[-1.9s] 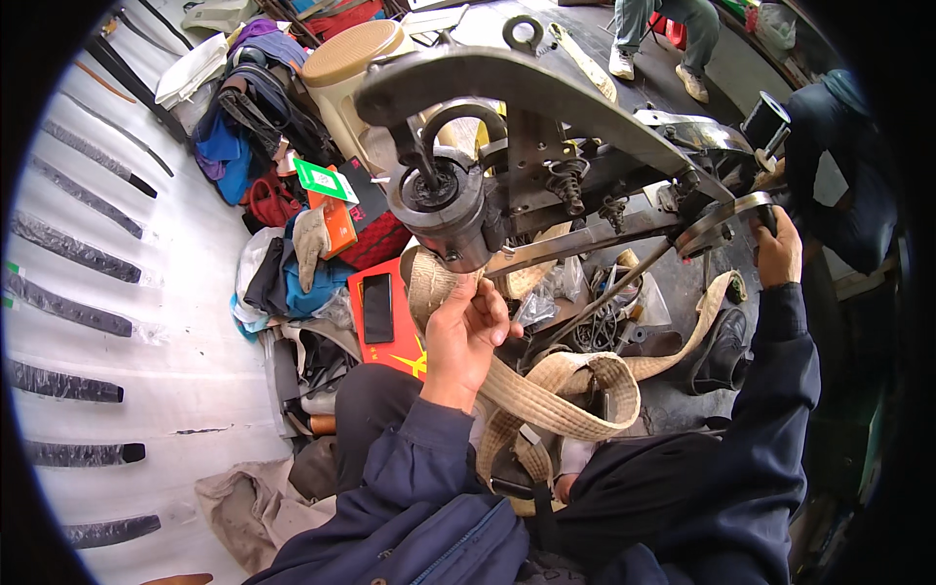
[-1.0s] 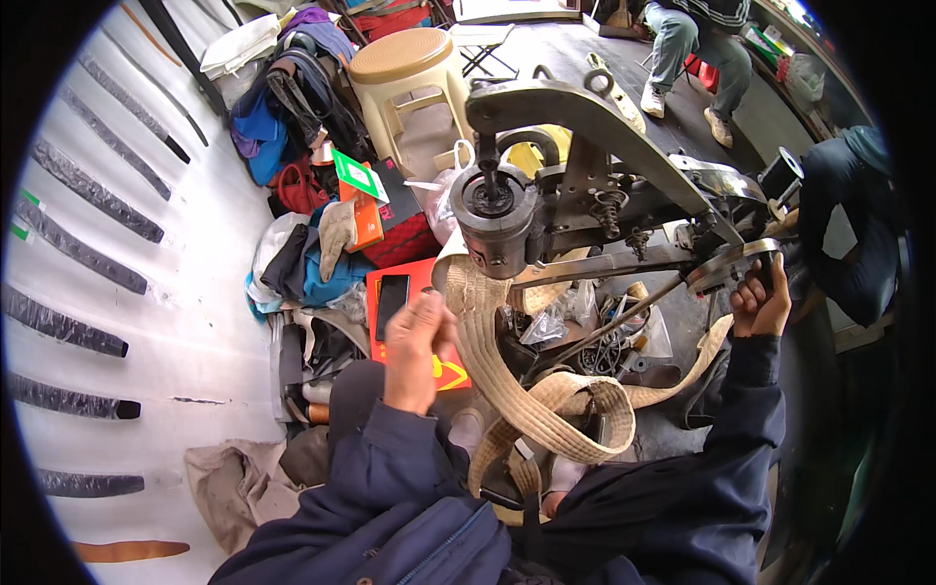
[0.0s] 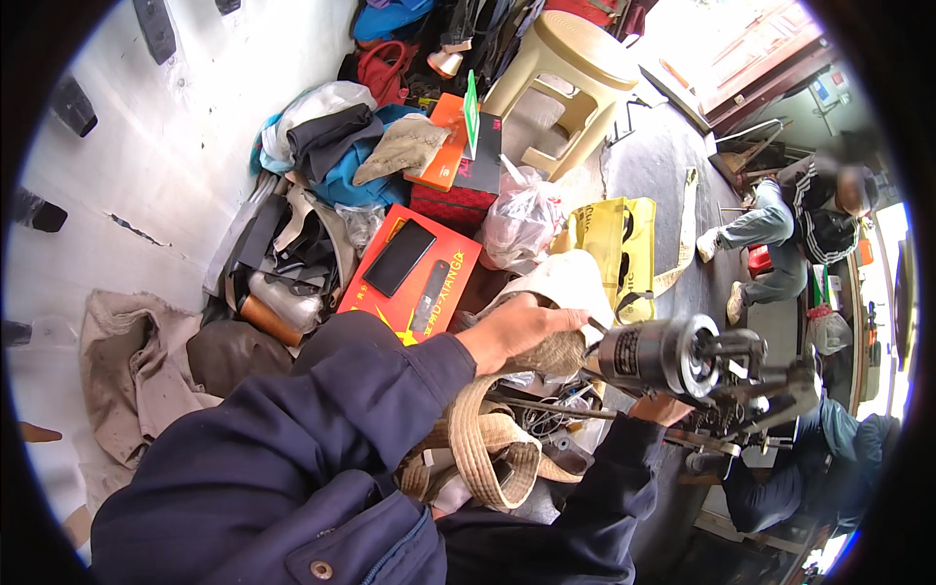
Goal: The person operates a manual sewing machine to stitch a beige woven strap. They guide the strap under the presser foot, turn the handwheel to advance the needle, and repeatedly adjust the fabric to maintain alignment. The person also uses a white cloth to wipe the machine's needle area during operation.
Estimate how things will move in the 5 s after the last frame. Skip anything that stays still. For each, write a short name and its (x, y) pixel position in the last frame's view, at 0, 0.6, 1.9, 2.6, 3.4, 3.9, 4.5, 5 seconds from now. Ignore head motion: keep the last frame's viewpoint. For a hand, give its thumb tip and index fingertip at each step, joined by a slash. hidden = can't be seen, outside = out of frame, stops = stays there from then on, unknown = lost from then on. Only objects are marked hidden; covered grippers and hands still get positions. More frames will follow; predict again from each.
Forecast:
beige woven strap: (465, 431) (456, 434) (483, 449) stops
white cloth: (563, 285) (531, 279) (540, 303) (530, 305) (531, 306) (533, 306) (514, 309) (523, 312)
left hand: (588, 318)/(588, 312) (564, 324)/(574, 309) (552, 333)/(561, 336) (560, 343)/(569, 337) (567, 345)/(574, 342) (562, 343)/(569, 337) (545, 339)/(556, 338) (546, 338)/(556, 335)
right hand: (666, 362)/(689, 348) (620, 401)/(621, 388) (566, 359)/(556, 358) (579, 372)/(580, 369) (615, 396)/(619, 379) (650, 356)/(668, 339) (721, 464)/(725, 465) (718, 452)/(720, 454)

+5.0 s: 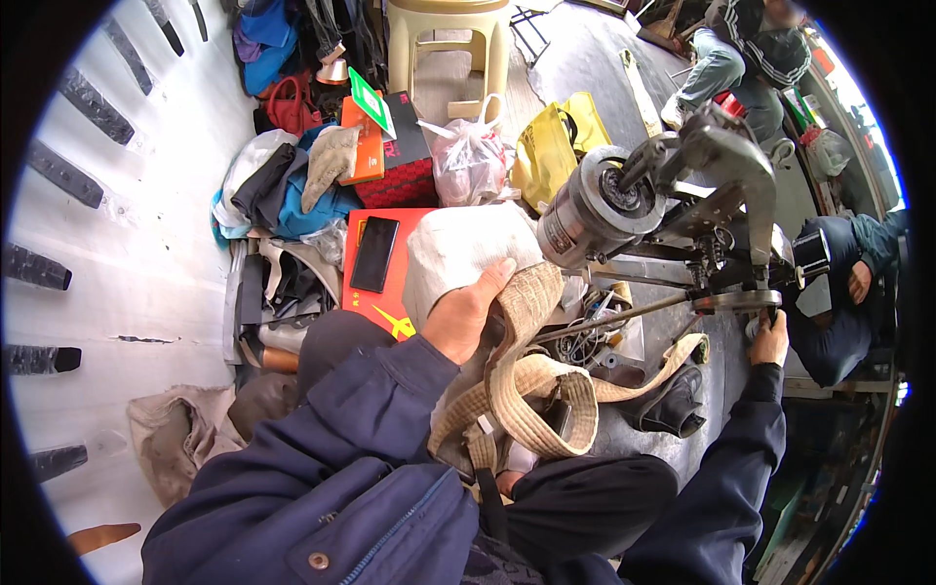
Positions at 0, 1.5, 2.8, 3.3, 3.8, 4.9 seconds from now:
beige woven strap: (503, 395) (516, 392) (485, 398) (490, 393) (503, 390) (483, 374)
white cloth: (465, 246) (463, 242) (461, 223) (455, 221) (463, 217) (458, 210)
left hand: (507, 261)/(520, 254) (507, 260)/(517, 247) (496, 252)/(507, 251) (506, 253)/(505, 234) (505, 243)/(506, 230) (510, 232)/(513, 228)
right hand: (765, 310)/(769, 312) (732, 314)/(738, 317) (529, 294)/(522, 275) (525, 295)/(524, 276) (525, 294)/(518, 279) (523, 277)/(524, 253)

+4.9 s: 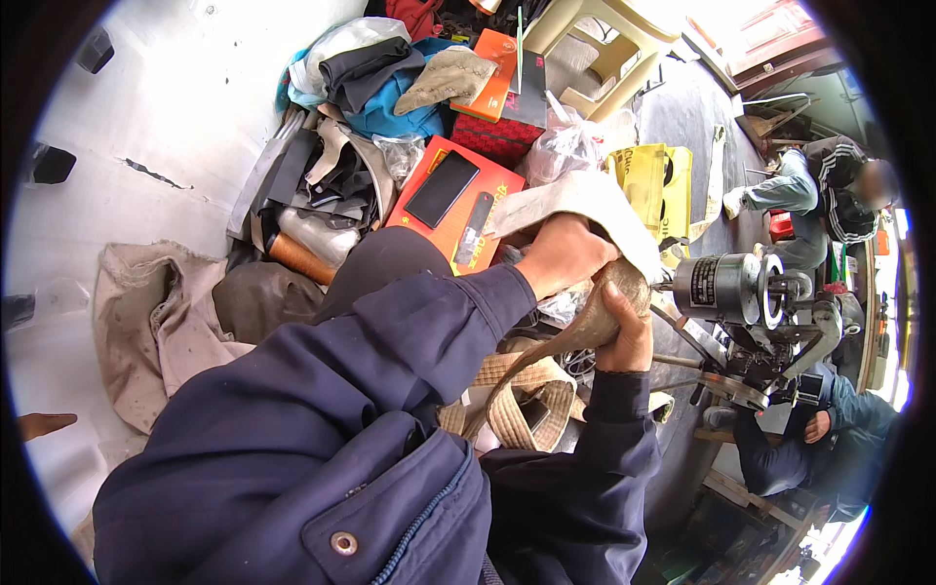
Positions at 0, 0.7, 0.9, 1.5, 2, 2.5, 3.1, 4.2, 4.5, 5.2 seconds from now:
beige woven strap: (529, 358) (532, 369) (532, 367) (539, 368) (532, 361) (529, 360) (529, 353) (555, 354) stops
white cloth: (579, 199) (602, 216) (607, 219) (607, 218) (605, 212) (603, 215) (602, 216) (634, 221) (629, 220) (613, 221)
left hand: (619, 245)/(617, 241) (619, 246)/(616, 234) (618, 243)/(618, 234) (609, 250)/(617, 238) (609, 248)/(611, 241) (610, 249)/(613, 239) (609, 248)/(611, 239) (599, 246)/(629, 240) (600, 244)/(624, 248) (579, 258)/(605, 262)
right hand: (610, 289)/(611, 266) (622, 275)/(616, 265) (618, 269)/(611, 262) (614, 272)/(600, 271) (607, 264)/(587, 265) (602, 263)/(598, 263) (616, 263)/(598, 272) (595, 262)/(598, 244) (591, 258)/(594, 242) (601, 262)/(593, 252)

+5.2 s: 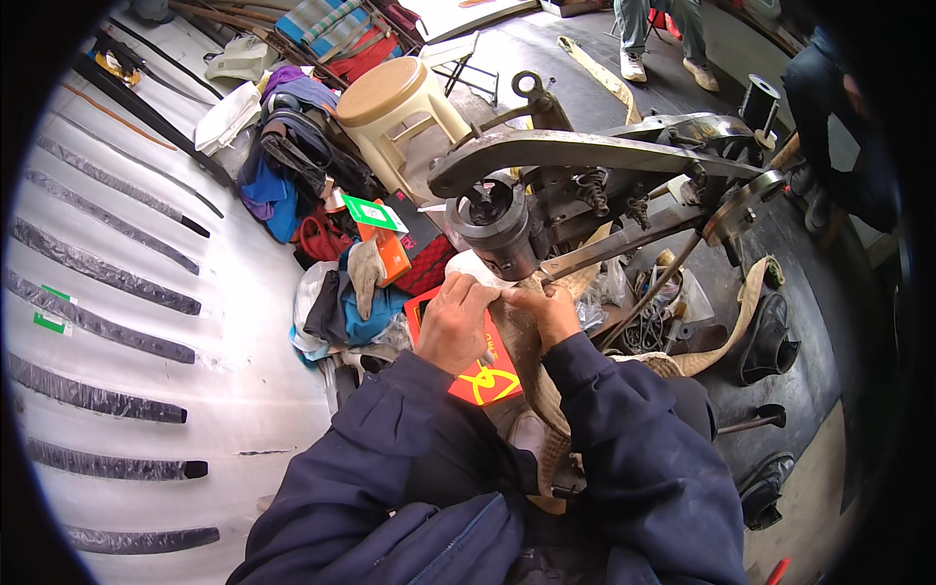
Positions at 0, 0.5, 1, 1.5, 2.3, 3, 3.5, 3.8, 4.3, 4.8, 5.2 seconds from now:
beige woven strap: (535, 380) (537, 393) (537, 390) (534, 395) (536, 415) (537, 414) (545, 418) (547, 414) (550, 404) (561, 395) (561, 398)
white cloth: (469, 268) (468, 269) (474, 276) (476, 277) (471, 286) (475, 284) (472, 290) (471, 297) (468, 301) stops
left hand: (482, 309)/(492, 295) (482, 314)/(495, 298) (490, 318)/(509, 302) (498, 285)/(504, 273) (502, 285)/(520, 276) (505, 290)/(514, 275) (506, 297)/(511, 277) (505, 300)/(511, 278) (504, 305)/(509, 286) stops
right hand: (509, 289)/(509, 285) (506, 282)/(505, 288) (511, 281)/(514, 274) (520, 283)/(520, 270) (530, 274)/(525, 267) (565, 292)/(574, 266) (570, 285)/(565, 270) (591, 313)/(580, 278) (731, 254)/(746, 251) (777, 197)/(781, 202) (789, 193)/(795, 205)

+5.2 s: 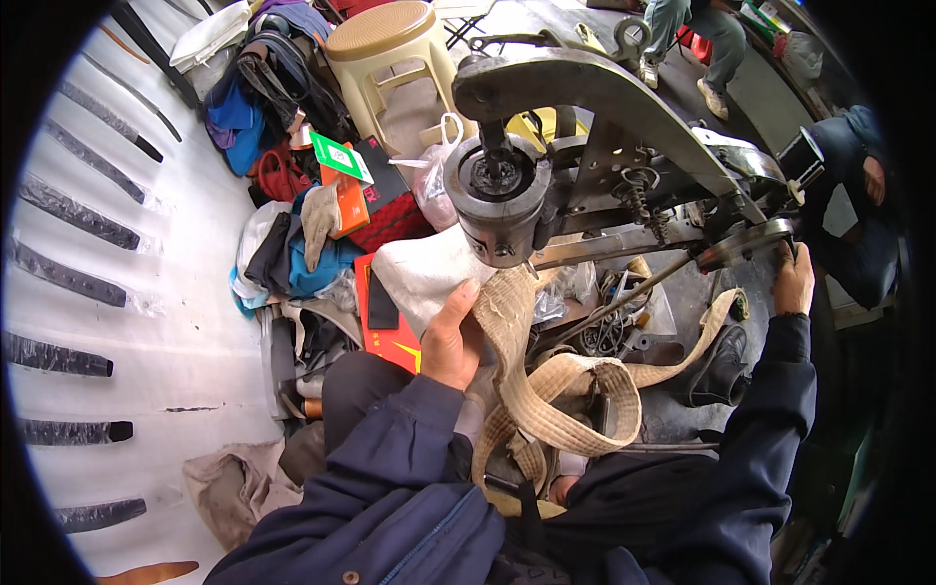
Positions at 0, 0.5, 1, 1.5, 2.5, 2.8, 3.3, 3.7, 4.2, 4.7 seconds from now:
right hand: (785, 242)/(787, 254) (727, 270)/(729, 272) (784, 239)/(789, 249) (777, 237)/(785, 246) (697, 275)/(696, 276) (780, 236)/(786, 248) (698, 273)/(694, 271) (772, 248)/(779, 250) (762, 241)/(761, 246) (703, 273)/(701, 277)

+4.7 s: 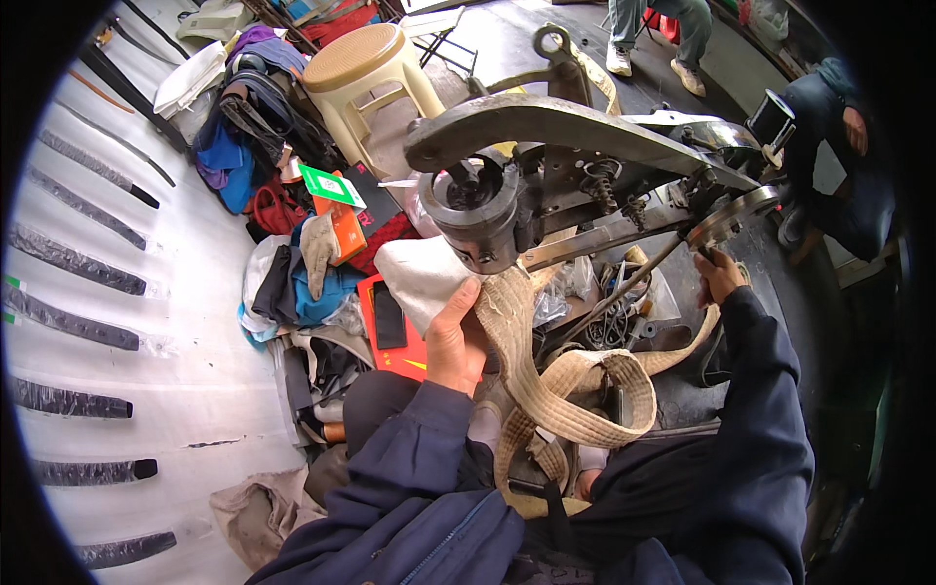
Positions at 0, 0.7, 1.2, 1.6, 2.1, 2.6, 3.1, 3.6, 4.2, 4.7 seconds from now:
beige woven strap: (529, 395) (530, 392) (531, 391) (521, 400) (519, 413) (513, 409) (514, 408) stops
white cloth: (421, 273) (421, 271) (420, 269) (431, 272) (445, 269) (438, 270) (436, 263) (434, 262) (430, 262) (426, 264)
left hand: (470, 282)/(467, 265) (472, 280)/(467, 259) (473, 279)/(469, 258) (479, 281)/(476, 263) (488, 276)/(505, 269) (490, 275)/(507, 269) (480, 273)/(499, 272) (489, 276)/(506, 269) (482, 273)/(496, 268) (481, 273)/(493, 264)
right hand: (697, 253)/(697, 257) (705, 253)/(706, 257) (770, 212)/(777, 215) (705, 260)/(715, 255) (538, 266)/(544, 245) (688, 266)/(692, 248) (722, 234)/(724, 233) (772, 203)/(779, 204) (705, 256)/(705, 260) (747, 234)/(751, 233)

